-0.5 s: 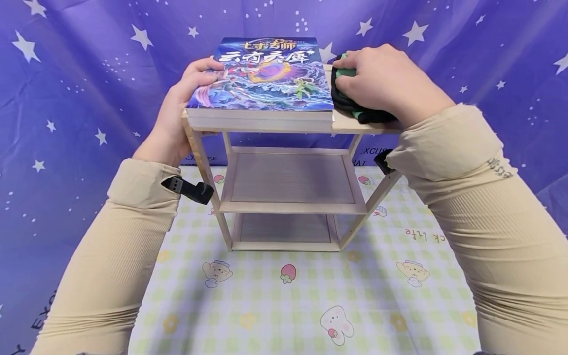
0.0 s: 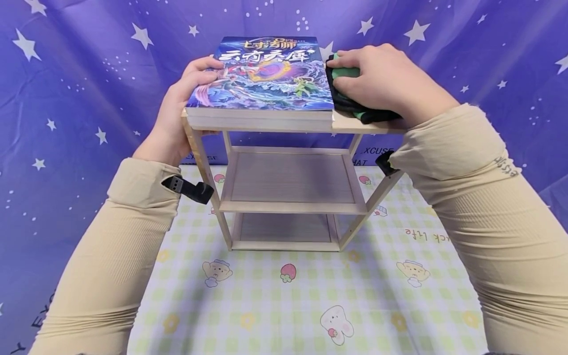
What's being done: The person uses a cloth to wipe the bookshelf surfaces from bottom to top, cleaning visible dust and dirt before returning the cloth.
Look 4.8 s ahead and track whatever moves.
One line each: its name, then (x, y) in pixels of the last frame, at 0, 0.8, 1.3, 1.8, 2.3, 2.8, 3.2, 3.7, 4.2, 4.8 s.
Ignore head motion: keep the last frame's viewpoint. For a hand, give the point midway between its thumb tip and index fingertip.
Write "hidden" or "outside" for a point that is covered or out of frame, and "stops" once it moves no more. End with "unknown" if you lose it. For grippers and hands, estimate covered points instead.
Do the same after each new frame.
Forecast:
green cloth with black trim: (359, 89) (358, 93) (361, 101) (364, 112) (365, 116) (365, 115) (360, 108) (361, 107) (374, 107) (388, 106)
right hand: (340, 65) (336, 70) (340, 77) (344, 90) (351, 97) (357, 116) (354, 113) (358, 101) (373, 104) (389, 104)

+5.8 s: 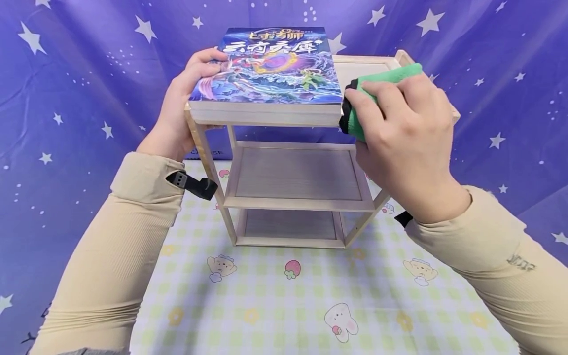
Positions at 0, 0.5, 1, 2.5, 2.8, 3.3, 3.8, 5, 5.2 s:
green cloth with black trim: (376, 99) (375, 100) (392, 102) (455, 151) (461, 161) (451, 152) (445, 153) (417, 158) (416, 158)
right hand: (374, 98) (370, 96) (388, 100) (443, 150) (469, 150) (484, 135) (490, 138) (426, 125) (427, 123)

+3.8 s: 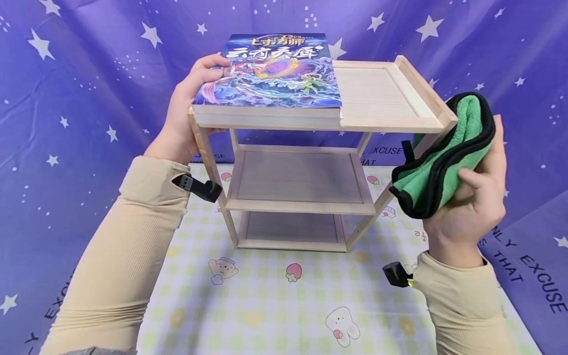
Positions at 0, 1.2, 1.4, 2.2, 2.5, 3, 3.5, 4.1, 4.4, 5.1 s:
green cloth with black trim: (444, 156) (416, 161) (416, 161) (414, 164) (414, 164) (410, 166) (409, 168) (409, 169) (411, 169) (413, 172)
right hand: (488, 141) (425, 129) (426, 127) (427, 131) (428, 132) (425, 136) (422, 137) (420, 143) stops

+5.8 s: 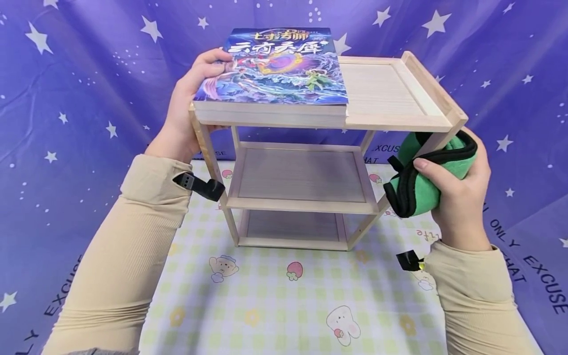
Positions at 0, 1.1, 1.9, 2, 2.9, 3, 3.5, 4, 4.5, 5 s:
green cloth with black trim: (430, 172) (438, 178) (443, 173) (445, 171) (428, 188) (417, 200) (404, 211) (399, 216) (408, 209) (447, 174)
right hand: (441, 142) (449, 149) (457, 147) (459, 145) (441, 161) (430, 171) (413, 186) (407, 193) (420, 184) (473, 147)

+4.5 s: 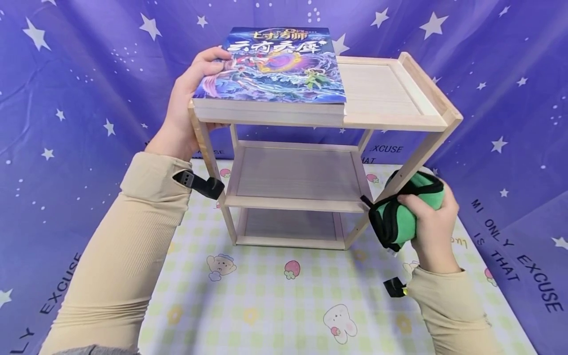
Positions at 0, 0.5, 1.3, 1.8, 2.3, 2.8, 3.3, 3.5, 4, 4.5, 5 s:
green cloth with black trim: (405, 208) (443, 174) (416, 167) (402, 177) (391, 190) (384, 200) (382, 208) (382, 210) (386, 214) (388, 220) (372, 224)
right hand: (416, 183) (468, 147) (436, 138) (422, 153) (410, 170) (402, 185) (401, 197) (402, 199) (404, 199) (404, 202) (391, 205)

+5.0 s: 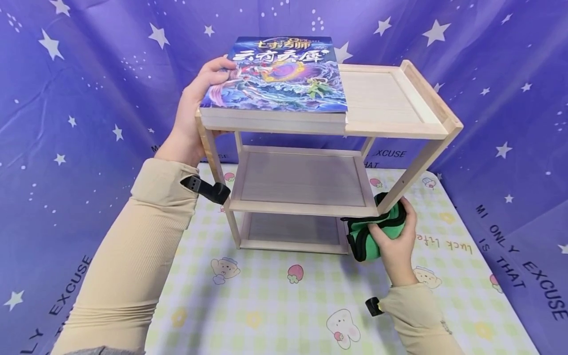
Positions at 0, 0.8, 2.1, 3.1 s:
green cloth with black trim: (375, 229) (367, 225) (355, 238) (353, 251)
right hand: (394, 209) (387, 208) (373, 226) (360, 235)

